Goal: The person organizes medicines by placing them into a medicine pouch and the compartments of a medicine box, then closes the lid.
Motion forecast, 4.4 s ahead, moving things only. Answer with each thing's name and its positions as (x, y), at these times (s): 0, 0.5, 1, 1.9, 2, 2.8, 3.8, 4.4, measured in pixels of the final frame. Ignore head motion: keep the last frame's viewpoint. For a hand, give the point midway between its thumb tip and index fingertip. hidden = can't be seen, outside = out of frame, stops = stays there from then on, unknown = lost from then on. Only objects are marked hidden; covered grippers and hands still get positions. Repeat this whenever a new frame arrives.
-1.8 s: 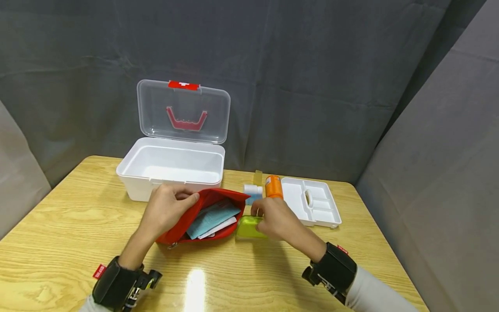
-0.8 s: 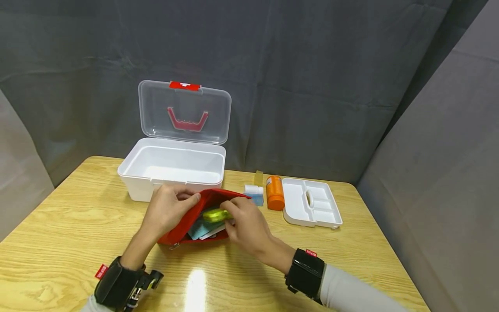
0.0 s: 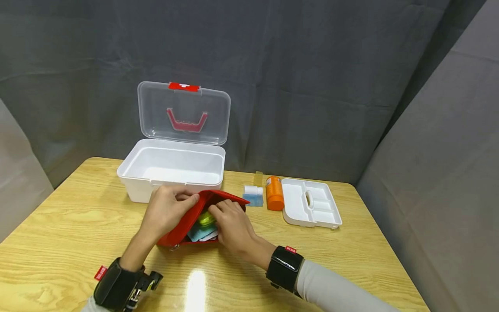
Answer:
yellow-green plastic case: (207, 219) (206, 221) (209, 220) (213, 217) (213, 217) (220, 222) (241, 213) (248, 213)
red zippered medicine pouch: (200, 218) (199, 218) (200, 217) (204, 219) (204, 219) (213, 219) (234, 207) (238, 206)
left hand: (206, 196) (205, 195) (206, 195) (205, 196) (205, 196) (211, 198) (205, 194) (215, 191)
right hand: (225, 214) (223, 217) (225, 215) (248, 205) (248, 205) (260, 203) (281, 199) (288, 186)

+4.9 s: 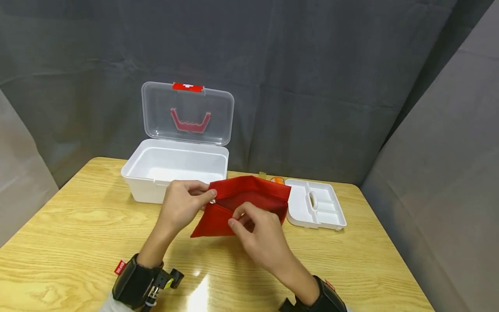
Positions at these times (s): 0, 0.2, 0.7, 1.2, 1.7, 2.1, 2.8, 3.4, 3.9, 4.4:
yellow-green plastic case: hidden (263, 214) (260, 206) (262, 207) (265, 207) (279, 214) hidden hidden hidden hidden
red zippered medicine pouch: (243, 205) (245, 204) (250, 208) (251, 209) (254, 210) (259, 208) (258, 210) (262, 207) (252, 208) (243, 208)
left hand: (223, 191) (226, 193) (237, 206) (239, 208) (243, 209) (246, 203) (243, 214) (244, 207) (237, 202) (217, 193)
right hand: (241, 218) (233, 218) (230, 214) (234, 214) (238, 213) (244, 208) (244, 215) (249, 213) (258, 208) (287, 207)

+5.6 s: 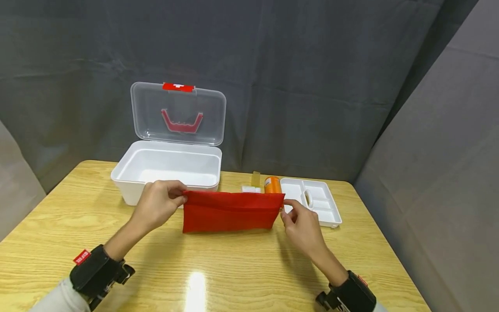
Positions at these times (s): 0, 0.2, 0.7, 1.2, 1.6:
left hand: (196, 195) (197, 197) (203, 206) (199, 212) (198, 209)
right hand: (288, 208) (284, 212) (281, 216) stops

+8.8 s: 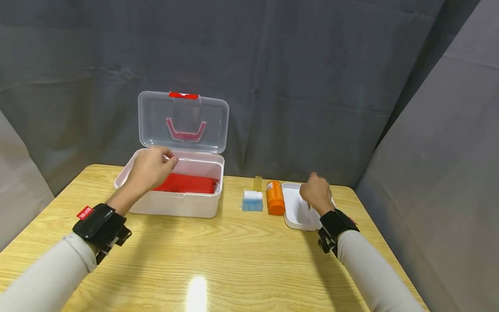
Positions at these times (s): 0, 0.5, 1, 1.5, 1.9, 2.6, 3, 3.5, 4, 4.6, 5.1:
white compartment tray: (311, 206) (311, 207) (314, 208) (312, 199) (291, 202) (251, 238) (249, 245) stops
left hand: (186, 159) (215, 191) (225, 215) (225, 216) (233, 212) (229, 215) (226, 226) (227, 224) stops
right hand: (315, 181) (316, 197) (321, 200) (320, 186) (300, 188) (257, 221) (252, 228) (252, 227) (252, 224) (282, 186) (283, 190)

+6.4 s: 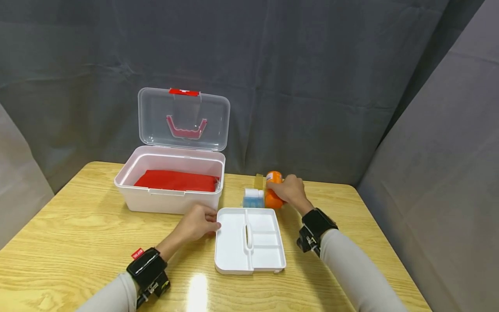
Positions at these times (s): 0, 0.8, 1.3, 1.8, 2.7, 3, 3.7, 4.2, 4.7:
orange medicine bottle: (274, 190) (239, 210) (232, 231) (232, 236) stops
right hand: (281, 187) (246, 201) (237, 221) (236, 224) (236, 224) (236, 225) (238, 226) (248, 198) (264, 196)

